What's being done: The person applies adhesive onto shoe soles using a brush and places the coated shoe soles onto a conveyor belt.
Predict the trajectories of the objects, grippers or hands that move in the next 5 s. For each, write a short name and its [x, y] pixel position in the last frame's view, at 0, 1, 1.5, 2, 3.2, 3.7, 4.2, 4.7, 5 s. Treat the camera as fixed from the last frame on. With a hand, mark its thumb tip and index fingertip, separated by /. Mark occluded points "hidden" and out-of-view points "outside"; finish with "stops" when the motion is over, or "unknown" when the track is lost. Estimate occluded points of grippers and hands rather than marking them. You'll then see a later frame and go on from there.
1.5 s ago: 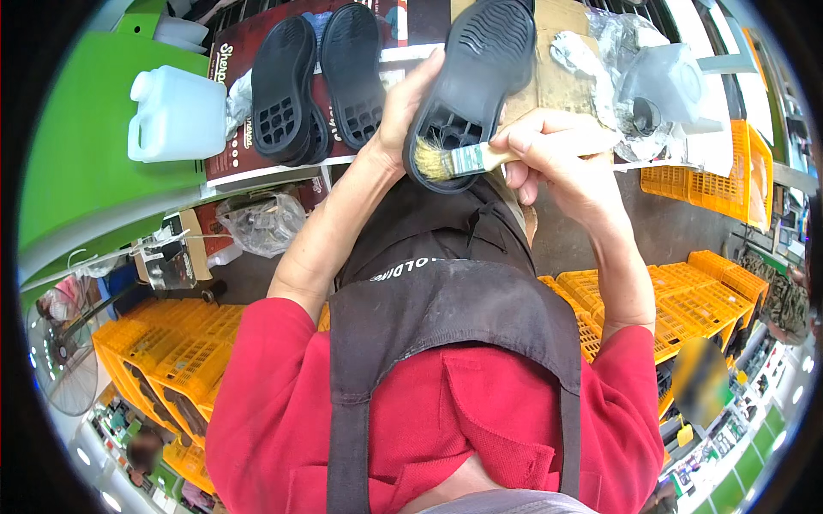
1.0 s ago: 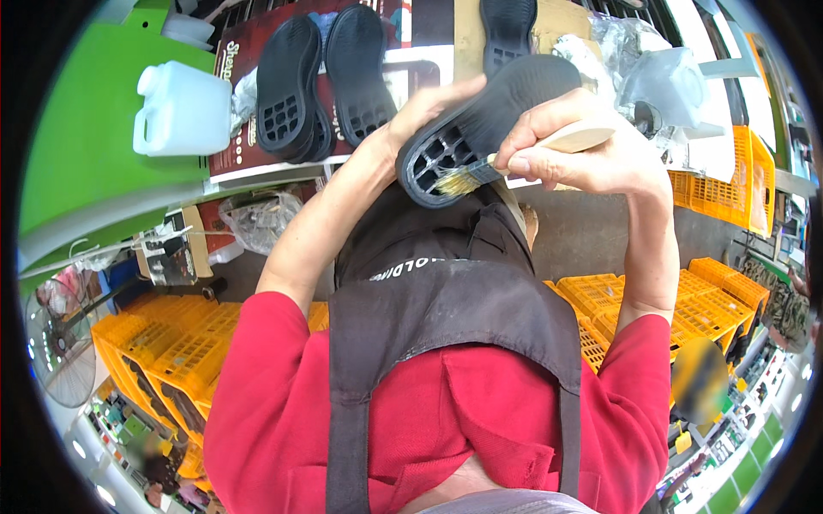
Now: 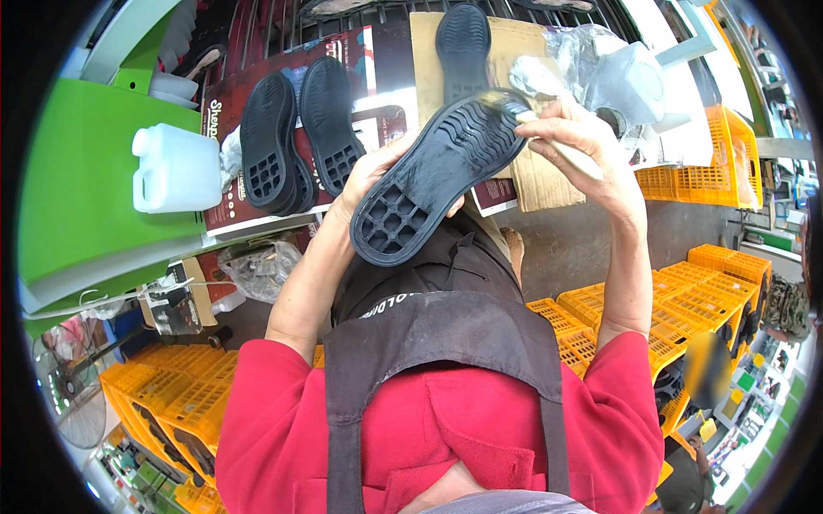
paintbrush with pale handle: [547, 135] [534, 136] [525, 116] [570, 130] [480, 186] [560, 139] [623, 162] [623, 165] [587, 132]
black rubber shoe sole: [437, 171] [447, 172] [427, 138] [401, 116] [390, 151] [377, 46] [480, 66] outside hidden
left hand: [411, 133]/[461, 148] [431, 157]/[460, 160] [390, 124]/[440, 135] [346, 102]/[422, 112] [401, 119]/[388, 91] [369, 71]/[385, 46] [426, 56]/[505, 68] outside [331, 81]/[321, 51]
right hand: [536, 151]/[522, 137] [522, 121]/[519, 128] [522, 119]/[515, 114] [593, 134]/[572, 129] [454, 188]/[462, 201] [581, 118]/[567, 122] [643, 156]/[637, 167] [642, 163]/[633, 162] [614, 139]/[592, 126]

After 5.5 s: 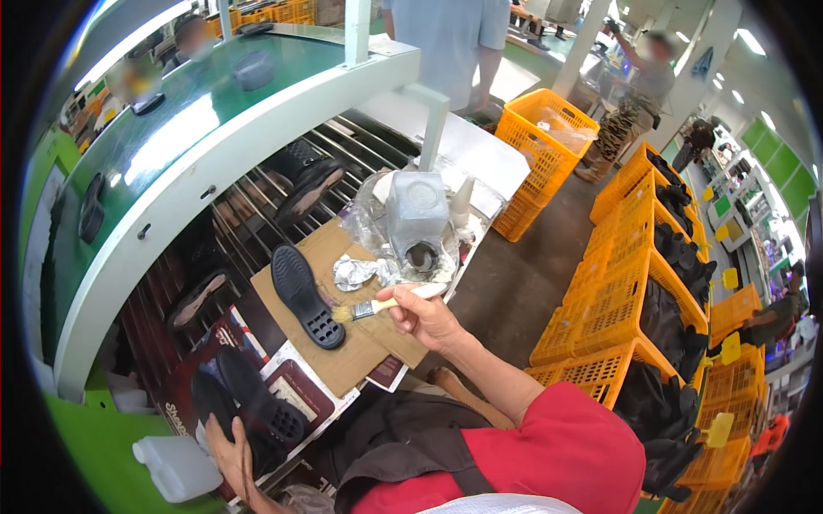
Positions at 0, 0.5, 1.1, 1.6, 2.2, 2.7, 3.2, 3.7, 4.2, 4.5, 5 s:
paintbrush with pale handle: [388, 302] [400, 307] [406, 299] [437, 255] [438, 247] [460, 265] [457, 261] [464, 264] [444, 288] [429, 290] [419, 292]
black rubber shoe sole: [219, 411] [222, 414] [175, 441] [196, 453] [281, 370] [293, 357] [304, 360] [301, 341] [332, 323] [340, 326] [340, 333]
left hand: [237, 422]/[211, 416] [248, 423]/[211, 417] [187, 453]/[158, 451] [214, 485]/[199, 437] [265, 392]/[288, 371] [264, 380]/[300, 343] [319, 373]/[301, 333] [340, 349]/[300, 307] [381, 324]/[332, 279] [388, 327]/[339, 281] [390, 328]/[348, 283]
right hand: [398, 290]/[381, 298] [390, 306]/[379, 309] [396, 301]/[396, 297] [430, 249]/[432, 251] [428, 245]/[431, 249] [451, 261]/[454, 262] [456, 262]/[454, 259] [469, 274]/[462, 265] [472, 298]/[453, 276] [447, 308]/[436, 279] [425, 306]/[421, 279]

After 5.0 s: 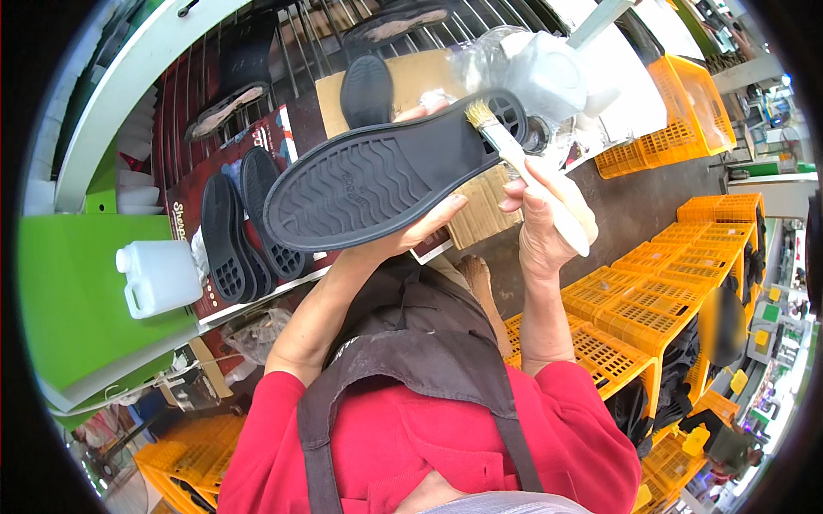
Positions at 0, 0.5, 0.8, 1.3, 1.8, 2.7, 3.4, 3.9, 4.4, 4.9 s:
paintbrush with pale handle: [525, 171] [495, 175] [479, 181] [453, 196] [429, 207] [419, 203] [433, 149] [426, 148] [421, 147] [399, 179]
black rubber shoe sole: [396, 172] [390, 176] [389, 175] [388, 179] [394, 184] [413, 198] [427, 214] [397, 219] [370, 216] [362, 211]
left hand: [462, 195]/[437, 115] [457, 193]/[433, 118] [452, 193]/[429, 123] [457, 192]/[426, 125] [457, 210]/[434, 138] [461, 247]/[449, 229] [430, 281]/[443, 258] [378, 246]/[426, 208] [332, 208]/[400, 185] [322, 191]/[385, 192]
right hand: [526, 193]/[532, 157] [491, 199]/[500, 161] [471, 210]/[482, 171] [445, 223]/[456, 180] [423, 238]/[429, 192] [412, 224]/[411, 200] [440, 159]/[428, 145] unknown

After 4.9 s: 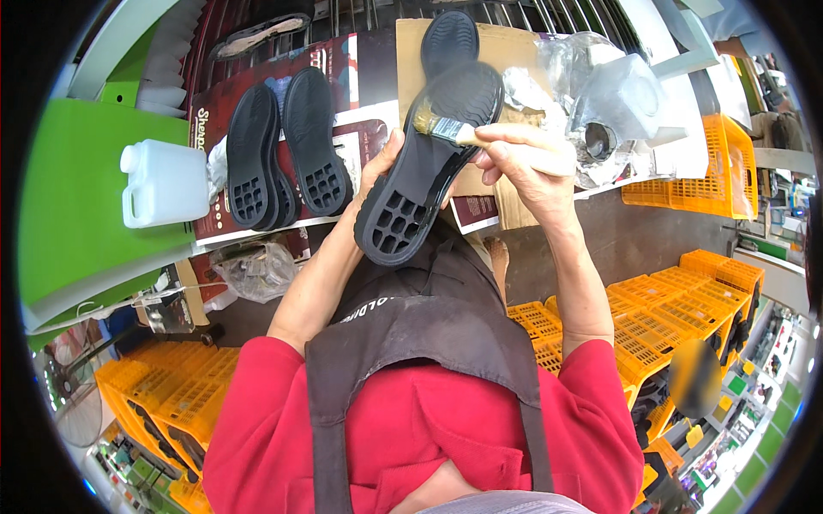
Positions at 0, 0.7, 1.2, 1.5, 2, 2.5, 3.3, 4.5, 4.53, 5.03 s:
paintbrush with pale handle: [489, 141] [467, 177] [462, 207] [461, 218] [450, 216] [446, 214] [557, 202] [546, 180] [546, 177] [522, 165]
black rubber shoe sole: [427, 162] [414, 144] [408, 143] [412, 155] [425, 193] [436, 215] [413, 195] [415, 208] [417, 210] [433, 213]
left hand: [390, 128]/[455, 150] [380, 108]/[443, 106] [377, 103]/[432, 118] [386, 107]/[440, 110] [428, 182]/[451, 167] [437, 193]/[456, 214] [400, 182]/[404, 208] [399, 144]/[453, 188] [400, 146]/[451, 185] [426, 173]/[452, 192]
right hand: [489, 151]/[478, 137] [467, 188]/[456, 171] [458, 225]/[456, 214] [466, 251]/[461, 229] [491, 242]/[455, 198] [494, 235]/[465, 209] [574, 223]/[558, 212] [549, 193]/[536, 177] [547, 191]/[534, 174] [507, 162]/[510, 160]

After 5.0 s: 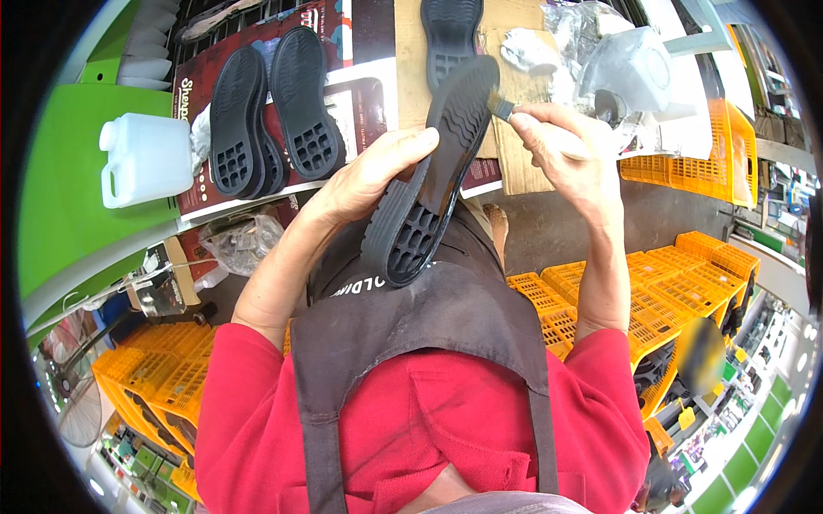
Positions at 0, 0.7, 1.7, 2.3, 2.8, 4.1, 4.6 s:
paintbrush with pale handle: [534, 125] [444, 203] [463, 158] [437, 182] [454, 204] [506, 128] [473, 131]
black rubber shoe sole: [435, 173] [409, 131] [407, 129] [395, 124] [376, 99] [326, 169] [350, 163]
left hand: [428, 128]/[455, 152] [374, 88]/[434, 109] [371, 97]/[427, 123] [358, 85]/[415, 111] [334, 71]/[401, 91] [395, 161]/[376, 88] [409, 129]/[371, 64]
right hand: [518, 121]/[520, 119] [456, 235]/[437, 212] [457, 174]/[455, 154] [446, 195]/[428, 181] [457, 205]/[443, 188] [499, 125]/[492, 113] [489, 136]/[475, 129]

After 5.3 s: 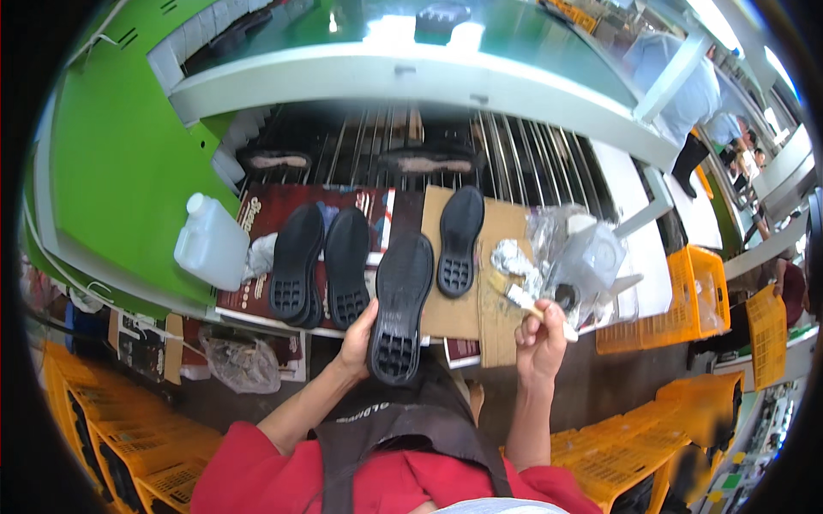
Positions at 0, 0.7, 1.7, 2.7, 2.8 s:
paintbrush with pale handle: [536, 310] [563, 325] [536, 302] [551, 204] [550, 184]
black rubber shoe sole: [400, 306] [452, 218] [442, 233] stops
left hand: [374, 296]/[412, 296] [432, 210]/[450, 206] [355, 286]/[342, 259] [363, 291]/[352, 262] [364, 291]/[352, 262]
right hand: [553, 307]/[540, 304] [581, 327]/[570, 322] [550, 302]/[537, 297] [509, 214]/[512, 203] [510, 196]/[516, 185]

